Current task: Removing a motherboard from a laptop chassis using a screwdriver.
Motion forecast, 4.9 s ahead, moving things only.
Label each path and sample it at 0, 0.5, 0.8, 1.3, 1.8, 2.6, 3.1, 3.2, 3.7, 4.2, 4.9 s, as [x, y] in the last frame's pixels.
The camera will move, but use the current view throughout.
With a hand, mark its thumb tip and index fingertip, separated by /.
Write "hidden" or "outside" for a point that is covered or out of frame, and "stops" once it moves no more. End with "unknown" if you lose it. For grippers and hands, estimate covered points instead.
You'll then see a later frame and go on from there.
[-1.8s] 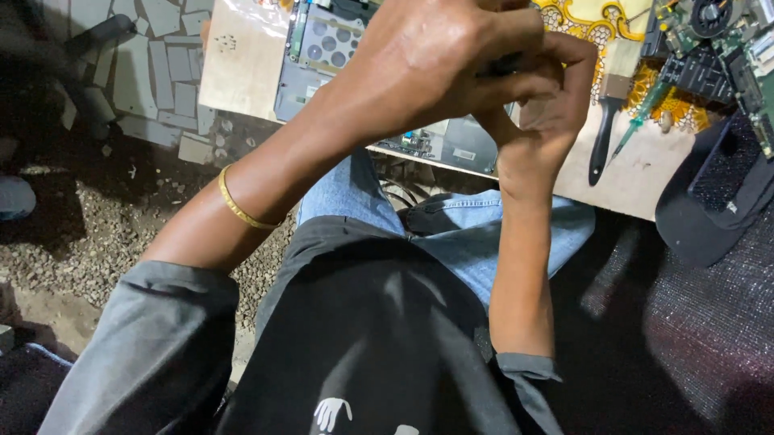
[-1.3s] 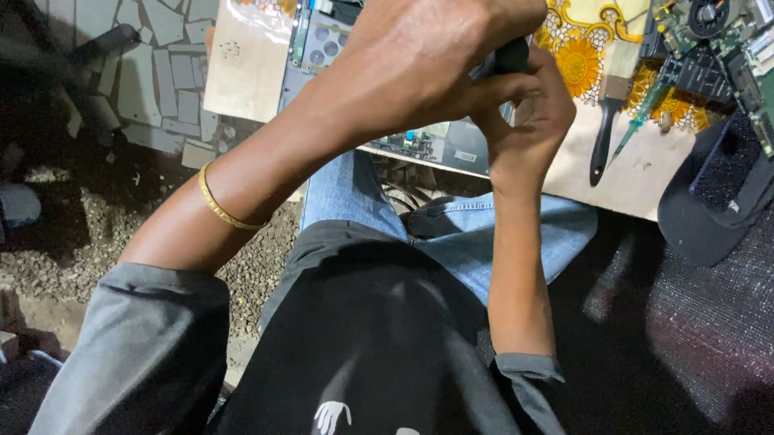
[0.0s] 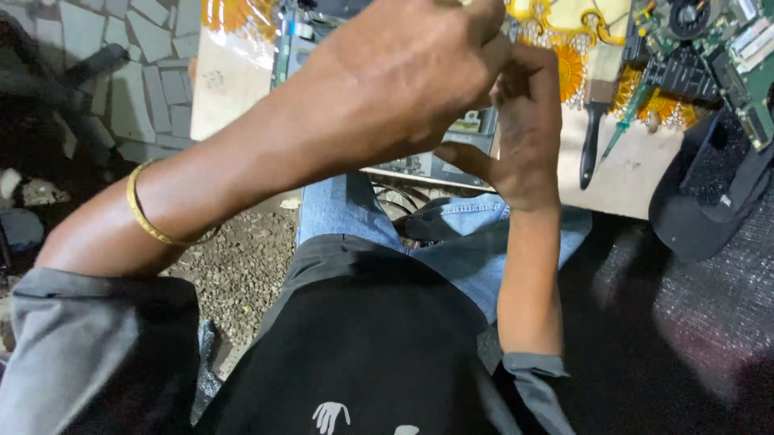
blue-handled screwdriver: [468, 75] [475, 62] [467, 61] [503, 30] [508, 45] hidden hidden hidden hidden hidden [477, 45]
left hand: [473, 78]/[484, 59] [476, 89]/[486, 41] [507, 98]/[483, 19] [512, 108]/outside [495, 65]/[522, 23] [484, 81]/[528, 36] [491, 126]/[472, 88] [500, 124]/[480, 86] [495, 98]/[476, 86] [467, 85]/[480, 66] [480, 69]/[477, 12]
right hand: [427, 153]/[488, 63] [494, 129]/[494, 38] [489, 111]/[503, 42] [566, 97]/[569, 13] [555, 40]/outside [558, 72]/[506, 52] [511, 111]/[487, 99] [505, 109]/[482, 99] [457, 74]/[436, 59] [473, 93]/[464, 78] [450, 100]/[522, 12]

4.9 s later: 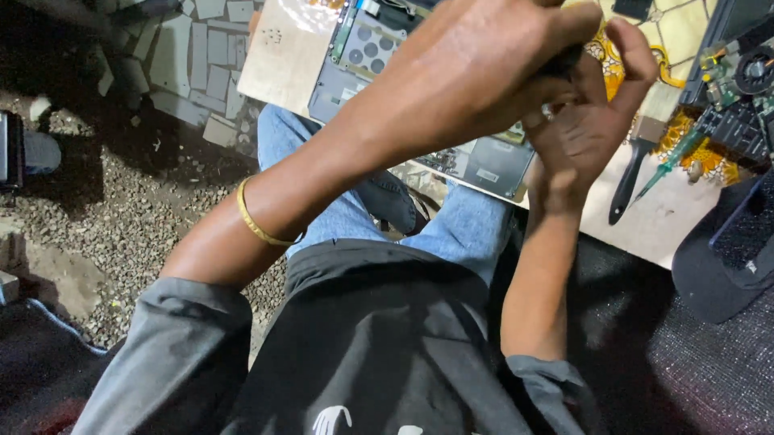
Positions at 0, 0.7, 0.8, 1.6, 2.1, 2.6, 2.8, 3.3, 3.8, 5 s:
blue-handled screwdriver: [560, 63] [532, 81] [536, 88] [519, 90] [529, 44] [501, 38] [482, 37] [384, 81] [381, 80] [392, 105]
small metal hinge piece: [694, 173] [694, 173] [694, 173] [694, 173] [694, 173] [694, 173] [694, 173] [694, 173] [694, 173] [642, 159]
left hand: [557, 88]/[574, 31] [524, 119]/[553, 44] [541, 128]/[533, 55] [505, 119]/[521, 62] [561, 69]/[532, 19] [555, 44]/[491, 45] [536, 36]/[480, 45] [346, 48]/[343, 48] [331, 62]/[335, 62] [344, 133]/[328, 109]
right hand: [514, 112]/[615, 39] [526, 156]/[593, 31] [498, 122]/[575, 42] [481, 119]/[586, 38] [514, 122]/[525, 85] [480, 133]/[483, 121] [492, 140]/[490, 129] [577, 183]/[580, 171] [561, 180]/[577, 163] [629, 177]/[647, 158]

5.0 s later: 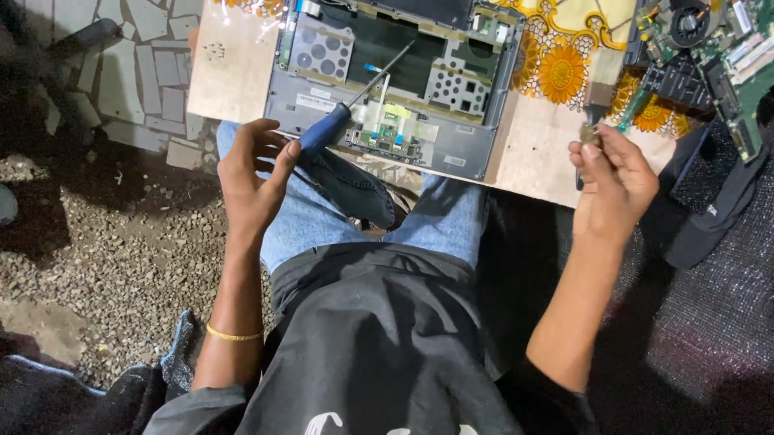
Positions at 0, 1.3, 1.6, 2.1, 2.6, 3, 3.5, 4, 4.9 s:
small metal hinge piece: [589, 134] [458, 171] [443, 172] [443, 169] [447, 168] [453, 164] [460, 152] [495, 162] [618, 203]
left hand: [298, 147]/[278, 125] [457, 166]/[461, 160] [448, 159]/[446, 163] [447, 151]/[435, 159] [428, 134]/[432, 147] [433, 132]/[450, 148] [461, 147]/[458, 150] [482, 150]/[484, 162] [591, 138]/[588, 144]
right hand: [588, 148]/[603, 127] [459, 168]/[478, 149] [453, 171]/[466, 162] [457, 167]/[468, 159] [462, 168]/[472, 158] [469, 164]/[476, 150] [463, 155]/[475, 147] [497, 158]/[509, 150] [592, 206]/[599, 194]

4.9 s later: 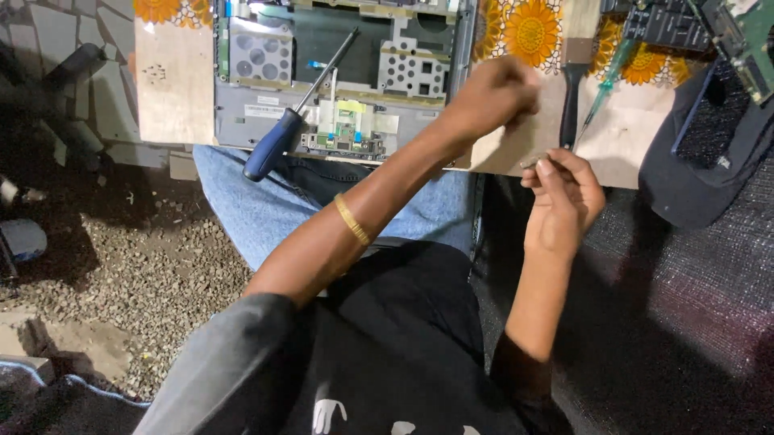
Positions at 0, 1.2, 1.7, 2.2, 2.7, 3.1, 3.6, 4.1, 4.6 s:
blue-handled screwdriver: [290, 120] [290, 120] [290, 120] [290, 120] [290, 120] [290, 120] [290, 120] [296, 105] [133, 86]
small metal hinge piece: [539, 166] [503, 167] [518, 129] [499, 112] [499, 112] [504, 110] [507, 102] stops
left hand: [537, 90]/[536, 98] [649, 53]/[675, 42] [370, 131]/[385, 126] [293, 181]/[306, 175] [292, 176]/[305, 170] [289, 176]/[301, 171] [245, 166]/[251, 157] [255, 157]/[229, 127] outside
right hand: [543, 167]/[550, 152] [517, 180]/[520, 163] [526, 122]/[537, 113] [517, 108]/[527, 95] [512, 121]/[511, 95] [514, 114]/[524, 92] [525, 105]/[533, 93] [509, 108]/[527, 108] [527, 97]/[544, 97]

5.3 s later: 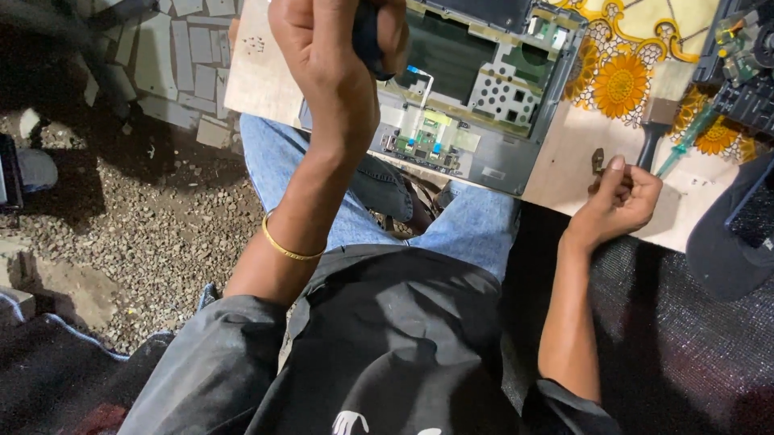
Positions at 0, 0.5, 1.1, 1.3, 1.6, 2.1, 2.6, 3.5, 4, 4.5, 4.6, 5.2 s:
blue-handled screwdriver: [369, 42] [385, 43] [383, 41] [386, 46] [389, 45] [389, 45] [413, 60] hidden hidden [487, 33] [475, 46] [451, 39]
left hand: outside/[389, 14] outside/[408, 12] outside/[406, 21] outside/[414, 25] outside/[412, 19] outside/[407, 17] [403, 30]/[446, 19] [474, 126]/[436, 144] [568, 41]/[499, 56] [500, 62]/[466, 11] [487, 63]/[449, 34] [465, 75]/[421, 43]
right hand: [622, 162]/[621, 173] [626, 160]/[620, 174] [627, 160]/[622, 174] [627, 162]/[623, 174] [629, 161]/[624, 174] [631, 163]/[624, 176] [628, 164]/[619, 179] [663, 191]/[636, 210] [443, 75]/[506, 29] [443, 92]/[480, 97] [441, 81]/[524, 9] [424, 80]/outside

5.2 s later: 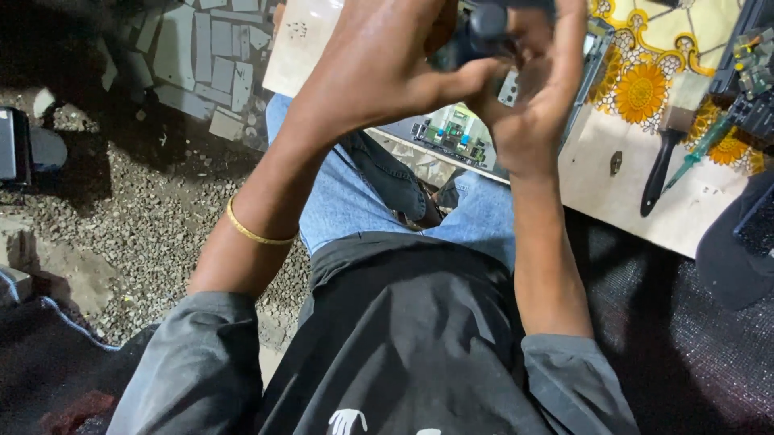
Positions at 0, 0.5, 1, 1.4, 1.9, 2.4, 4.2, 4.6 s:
blue-handled screwdriver: [476, 36] [478, 32] [496, 25] [471, 24] [464, 24] [461, 22] hidden [465, 70]
left hand: [492, 70]/[450, 36] [484, 69]/[467, 27] [485, 61]/[451, 39] [495, 61]/[459, 31] [492, 53]/[464, 21] [481, 37]/[454, 25] unknown
right hand: [448, 75]/outside [454, 78]/outside [444, 75]/outside [473, 99]/outside [445, 68]/outside [486, 87]/outside [653, 155]/[644, 154] [624, 153]/[617, 155]

